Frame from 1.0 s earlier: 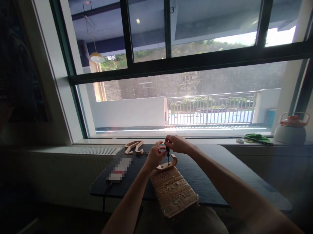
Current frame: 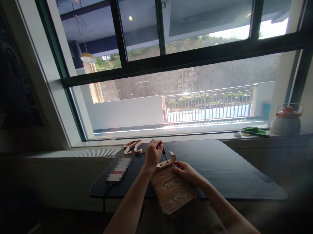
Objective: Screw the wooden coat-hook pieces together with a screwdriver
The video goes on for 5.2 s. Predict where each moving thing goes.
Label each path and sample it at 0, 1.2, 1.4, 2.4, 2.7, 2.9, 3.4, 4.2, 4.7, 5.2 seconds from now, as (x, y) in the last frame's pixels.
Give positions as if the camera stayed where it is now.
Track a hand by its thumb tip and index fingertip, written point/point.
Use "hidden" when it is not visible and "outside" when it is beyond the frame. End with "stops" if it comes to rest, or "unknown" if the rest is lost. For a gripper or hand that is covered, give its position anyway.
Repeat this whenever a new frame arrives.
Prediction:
black-handled screwdriver: (164, 152) (168, 150) (168, 150) (168, 150) (168, 149) (167, 150) (168, 150) (168, 151) (168, 150) (170, 148)
left hand: (162, 143)/(163, 141) (171, 142)/(172, 139) (170, 142)/(172, 139) (170, 142)/(172, 138) (171, 142)/(171, 140) (168, 141)/(168, 140) (172, 141)/(173, 141) (171, 142)/(172, 141) (170, 143)/(172, 141) (173, 143)/(176, 140)
right hand: (174, 168)/(172, 165) (173, 161)/(172, 160) (173, 160)/(172, 158) (174, 161)/(173, 163) stops

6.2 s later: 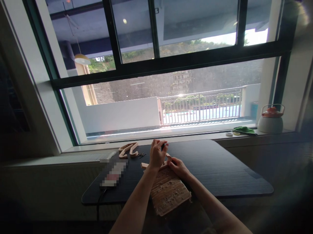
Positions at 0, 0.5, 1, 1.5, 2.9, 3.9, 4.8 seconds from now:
left hand: (166, 144)/(167, 141) (163, 144)/(166, 141) (166, 147)/(167, 141) (165, 147)/(164, 139) (166, 146)/(167, 142) (160, 146)/(160, 143) (163, 147)/(165, 141)

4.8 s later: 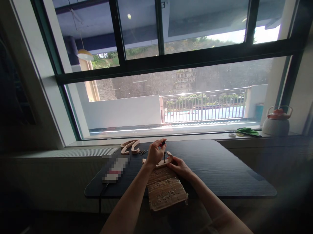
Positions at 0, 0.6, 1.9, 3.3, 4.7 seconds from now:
rough wooden board: (166, 187) (166, 186) (165, 186) (160, 184) (164, 187)
left hand: (166, 144)/(168, 139) (166, 144)/(168, 140) (165, 144)/(166, 140) (169, 146)/(171, 140) (156, 169)/(154, 162)
right hand: (168, 164)/(167, 162) (168, 165)/(167, 162) (169, 163)/(169, 163) (169, 163)/(169, 164) (161, 147)/(161, 148)

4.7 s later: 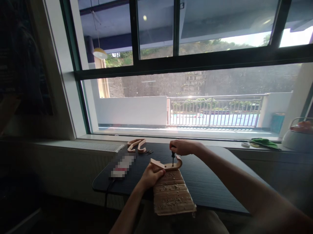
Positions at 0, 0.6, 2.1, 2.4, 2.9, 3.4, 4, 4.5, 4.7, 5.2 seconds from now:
rough wooden board: (172, 191) (180, 194) stops
left hand: (165, 171)/(162, 163) (166, 173)/(164, 169) stops
right hand: (171, 149)/(171, 151) (170, 148)/(173, 149) (168, 148)/(172, 150) (172, 147)/(174, 149) (171, 145)/(174, 148) (173, 148)/(175, 150) (173, 147)/(174, 150) (173, 146)/(176, 150) (173, 146)/(176, 148) (172, 149)/(177, 153)

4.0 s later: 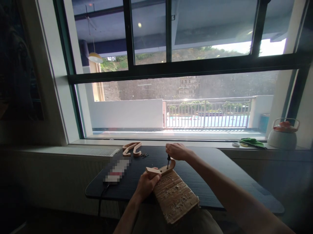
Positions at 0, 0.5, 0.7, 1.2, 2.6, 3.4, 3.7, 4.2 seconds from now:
black-handled screwdriver: (169, 158) (169, 157) (169, 157) (170, 159) (170, 159) (166, 163) stops
right hand: (166, 149)/(168, 151) (166, 148)/(170, 152) (166, 148)/(170, 150) (166, 151)/(171, 154) (167, 150)/(171, 153) (162, 155)/(163, 154) (160, 152)/(163, 152) (161, 155)/(163, 155)

